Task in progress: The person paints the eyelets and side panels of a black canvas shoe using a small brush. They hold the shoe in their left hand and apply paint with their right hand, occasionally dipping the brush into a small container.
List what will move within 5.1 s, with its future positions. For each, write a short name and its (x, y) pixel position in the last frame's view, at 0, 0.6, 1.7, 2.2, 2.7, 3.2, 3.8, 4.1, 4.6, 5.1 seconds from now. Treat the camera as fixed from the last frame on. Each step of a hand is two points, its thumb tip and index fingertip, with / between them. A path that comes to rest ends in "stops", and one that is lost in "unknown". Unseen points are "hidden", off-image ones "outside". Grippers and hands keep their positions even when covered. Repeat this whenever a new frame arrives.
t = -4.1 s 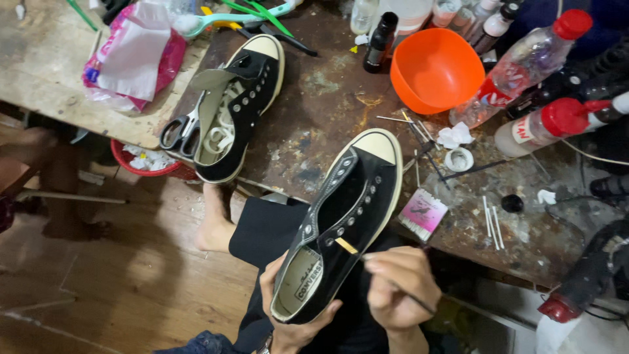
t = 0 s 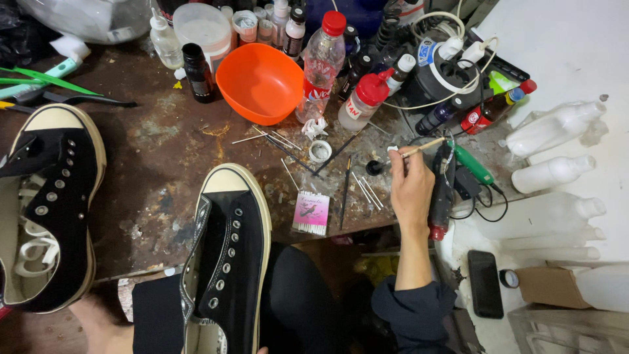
long pale wooden paintbrush: (415, 151) (405, 230) (301, 303) (293, 320) (309, 300) (313, 301) (318, 299) (307, 313) (320, 283) (317, 261)
right hand: (393, 151)/(398, 157) (381, 227)/(371, 223) (282, 303)/(275, 295) (278, 315)/(271, 302) (285, 291)/(280, 287) (283, 294)/(278, 290) (283, 291)/(278, 291) (275, 303)/(269, 300) (287, 273)/(282, 275) (291, 258)/(286, 257)

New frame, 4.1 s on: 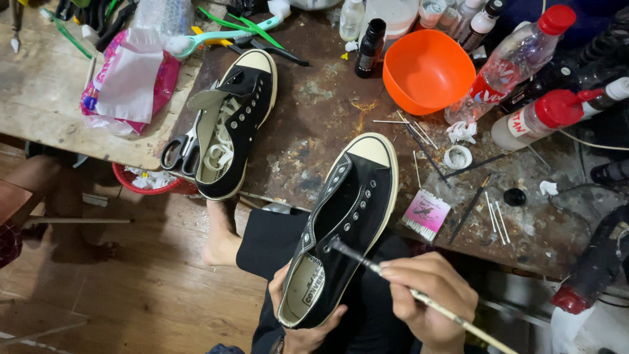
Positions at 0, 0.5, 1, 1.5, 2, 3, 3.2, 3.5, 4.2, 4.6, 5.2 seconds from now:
long pale wooden paintbrush: (425, 299) (441, 279) (441, 258) (447, 268) (450, 269) (440, 265) (448, 251) (441, 251) (450, 242) (453, 237) (457, 234)
right hand: (396, 275)/(388, 270) (410, 255)/(403, 255) (415, 244)/(408, 241) (416, 245)/(407, 248) (416, 242)/(406, 248) (415, 246)/(406, 244) (418, 239)/(411, 233) (418, 235)/(410, 232) (423, 224)/(414, 223) (424, 220)/(413, 219) (426, 220)/(414, 223)

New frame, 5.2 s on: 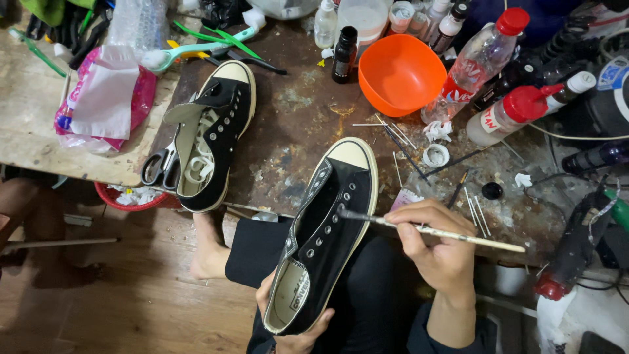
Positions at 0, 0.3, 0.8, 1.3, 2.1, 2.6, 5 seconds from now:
long pale wooden paintbrush: (431, 231) (420, 243) (407, 279) (398, 292) (394, 303) (397, 308) (573, 233)
right hand: (402, 219)/(391, 224) (401, 228)/(391, 228) (386, 261)/(377, 256) (375, 276)/(370, 265) (369, 288)/(362, 279) (367, 290)/(359, 287) (553, 209)/(542, 207)

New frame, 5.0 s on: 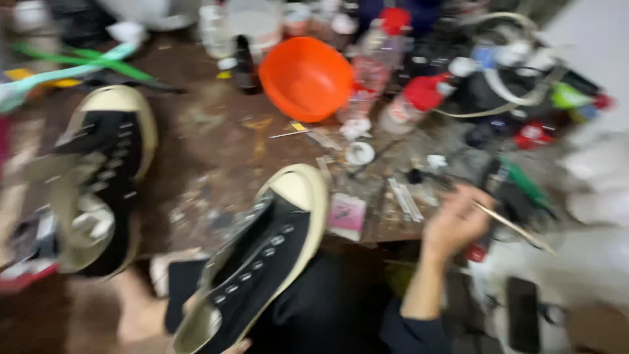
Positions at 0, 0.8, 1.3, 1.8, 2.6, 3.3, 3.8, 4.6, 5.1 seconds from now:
long pale wooden paintbrush: (488, 211) (355, 301) (349, 311) (350, 305) (358, 307) (368, 302) (370, 309) (361, 302) (362, 303)
right hand: (469, 192)/(460, 192) (323, 280)/(319, 271) (312, 284)/(306, 280) (312, 280)/(308, 273) (312, 273)/(306, 270) (308, 267)/(303, 274) (310, 271)/(303, 279) (305, 269)/(299, 275) (307, 272)/(301, 273)

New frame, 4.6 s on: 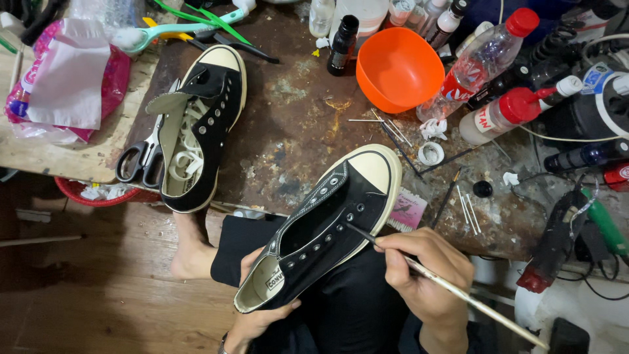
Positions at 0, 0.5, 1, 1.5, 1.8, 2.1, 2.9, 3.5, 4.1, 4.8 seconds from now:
long pale wooden paintbrush: (444, 283) (443, 285) (433, 288) (445, 281) (437, 286) (438, 279) (443, 269) (466, 265) (454, 262) (432, 286)
right hand: (389, 241)/(381, 245) (390, 245)/(381, 245) (381, 249)/(374, 248) (389, 243)/(381, 245) (382, 243)/(374, 243) (386, 241)/(377, 237) (393, 228)/(383, 225) (406, 222)/(399, 221) (395, 227)/(386, 228) (379, 251)/(369, 249)

